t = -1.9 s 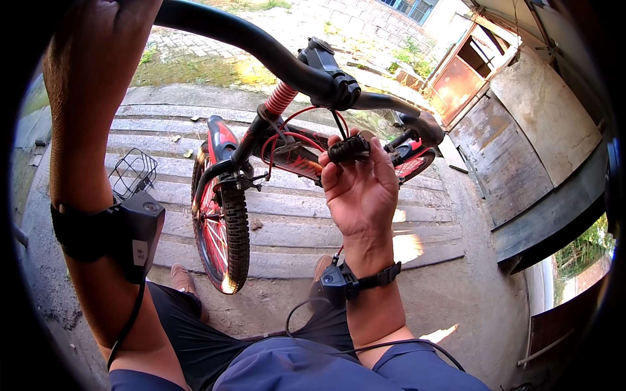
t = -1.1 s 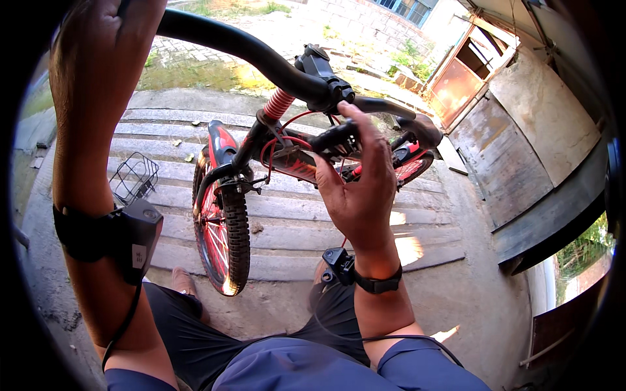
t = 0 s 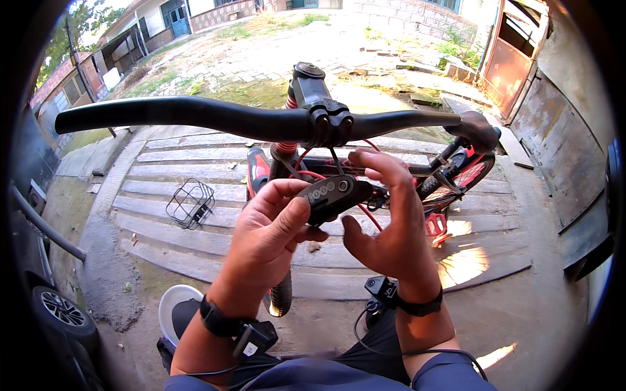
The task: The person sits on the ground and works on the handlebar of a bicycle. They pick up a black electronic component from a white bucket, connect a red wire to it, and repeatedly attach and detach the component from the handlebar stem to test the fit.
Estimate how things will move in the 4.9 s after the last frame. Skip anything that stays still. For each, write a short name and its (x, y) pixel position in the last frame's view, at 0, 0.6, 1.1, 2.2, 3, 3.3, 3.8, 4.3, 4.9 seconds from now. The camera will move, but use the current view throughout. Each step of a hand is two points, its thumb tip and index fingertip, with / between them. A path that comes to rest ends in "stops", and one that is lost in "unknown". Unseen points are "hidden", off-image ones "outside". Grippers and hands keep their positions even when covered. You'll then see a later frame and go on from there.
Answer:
black folding hex multi-tool: (335, 196) (340, 199) (363, 190) (352, 228) (374, 220) (358, 228) (360, 226) (354, 230) (316, 206)
left hand: (300, 200)/(307, 186) (312, 200)/(319, 193) (350, 181)/(341, 173) (320, 208)/(347, 186) (327, 209)/(350, 188) (336, 209)/(347, 183) (325, 203)/(346, 178) (316, 196)/(341, 181) (268, 183)/(298, 164)
right hand: (351, 215)/(364, 159) (339, 217)/(355, 169) (380, 199)/(389, 158) (366, 275)/(383, 243) (374, 239)/(389, 204) (363, 255)/(364, 221) (384, 259)/(375, 182) (363, 255)/(364, 179) (329, 247)/(360, 185)

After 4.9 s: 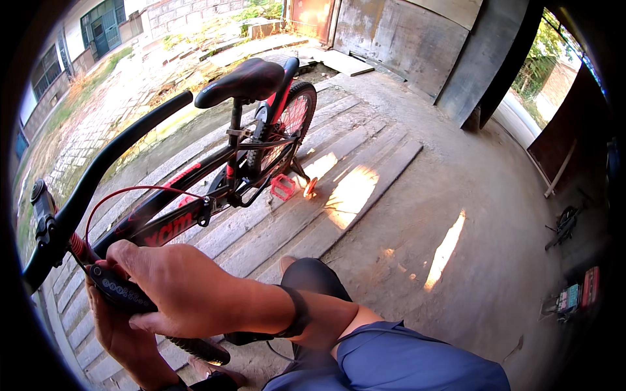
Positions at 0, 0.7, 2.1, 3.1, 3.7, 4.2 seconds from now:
black folding hex multi-tool: (119, 290) (123, 319) (133, 307) (141, 306) (160, 287) (172, 267)
left hand: (90, 293)/(95, 259) (90, 307)/(100, 273) (89, 273)/(104, 270) (91, 277)/(105, 270) (82, 267)/(88, 254) (77, 253)/(83, 248)
right hand: (145, 321)/(117, 258) (139, 326)/(106, 285) (160, 346)/(129, 273) (132, 284)/(124, 294) (160, 274)/(139, 282) (172, 245)/(153, 259)

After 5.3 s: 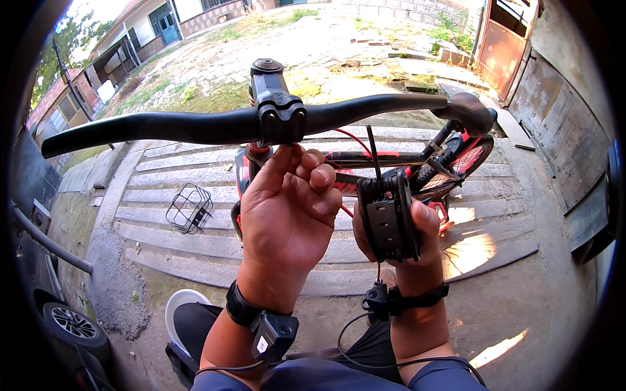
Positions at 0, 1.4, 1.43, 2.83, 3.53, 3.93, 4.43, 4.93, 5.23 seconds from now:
right hand: (420, 191)/(362, 206) (426, 189)/(366, 208) (425, 190)/(366, 207) (427, 189)/(370, 204) (425, 190)/(368, 201) (421, 192)/(368, 201) (413, 197)/(367, 202) (391, 213)/(374, 207) (422, 194)/(374, 204)

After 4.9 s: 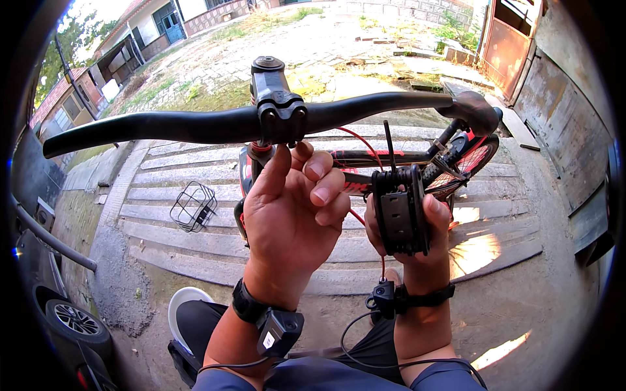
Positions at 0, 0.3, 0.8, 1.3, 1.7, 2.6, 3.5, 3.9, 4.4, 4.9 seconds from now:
right hand: (395, 213)/(378, 206) (426, 194)/(378, 203) (428, 198)/(380, 203) (434, 189)/(380, 199) (437, 186)/(380, 203) (437, 189)/(385, 208) (434, 193)/(388, 200) stops

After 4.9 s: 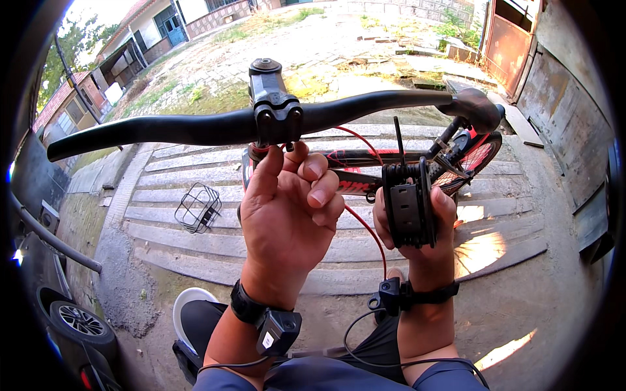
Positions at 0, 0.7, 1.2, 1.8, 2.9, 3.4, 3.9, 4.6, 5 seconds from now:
black folding hex multi-tool: (408, 203) (409, 203) (412, 202) (412, 201) (436, 195) (424, 235) (271, 332) (260, 343) (261, 344)
left hand: (274, 147)/(297, 147) (275, 148)/(298, 149) (274, 149)/(298, 149) (275, 151)/(299, 149) (246, 212)/(268, 207) (198, 260)/(208, 255) (206, 319)/(252, 295) (254, 322)/(266, 325) (256, 327)/(265, 328)
right hand: (434, 192)/(390, 202) (443, 187)/(391, 201) (439, 191)/(390, 200) (435, 190)/(391, 197) (478, 168)/(412, 186) (466, 251)/(401, 223) (269, 347)/(277, 325) (326, 296)/(328, 294) (338, 278)/(342, 276)

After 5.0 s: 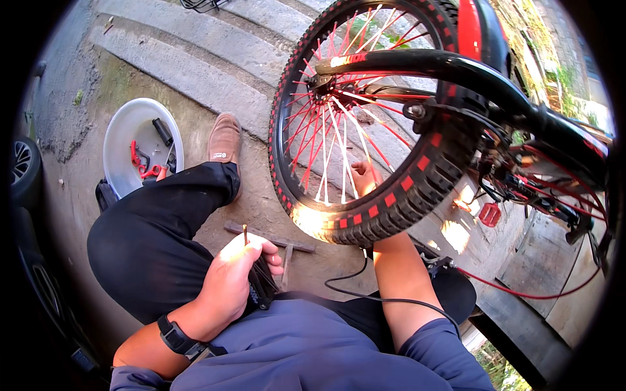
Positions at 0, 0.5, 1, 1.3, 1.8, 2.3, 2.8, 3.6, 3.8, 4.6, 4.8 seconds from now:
black folding hex multi-tool: (261, 282) (262, 278) (264, 286) (265, 287) (292, 278) (329, 290) (349, 273) (289, 262) (300, 260) (497, 345) (550, 346)
left hand: (255, 245)/(270, 249) (257, 242)/(269, 246) (264, 242)/(274, 244) (266, 240)/(279, 242) (293, 253)/(307, 260) (326, 276)/(339, 280) (343, 289)/(343, 282) (284, 219)/(315, 233) (286, 216)/(330, 223) (495, 293)/(491, 273) (457, 246)/(454, 238)
right hand: (349, 169)/(352, 168) (348, 154)/(351, 144) (346, 150)/(345, 142) (344, 152)/(343, 144) (353, 194)/(352, 181) (366, 238)/(366, 236) (193, 199)/(190, 188) (290, 271)/(305, 231) (307, 280)/(325, 220) (507, 359)/(522, 309) (549, 358)/(566, 332)

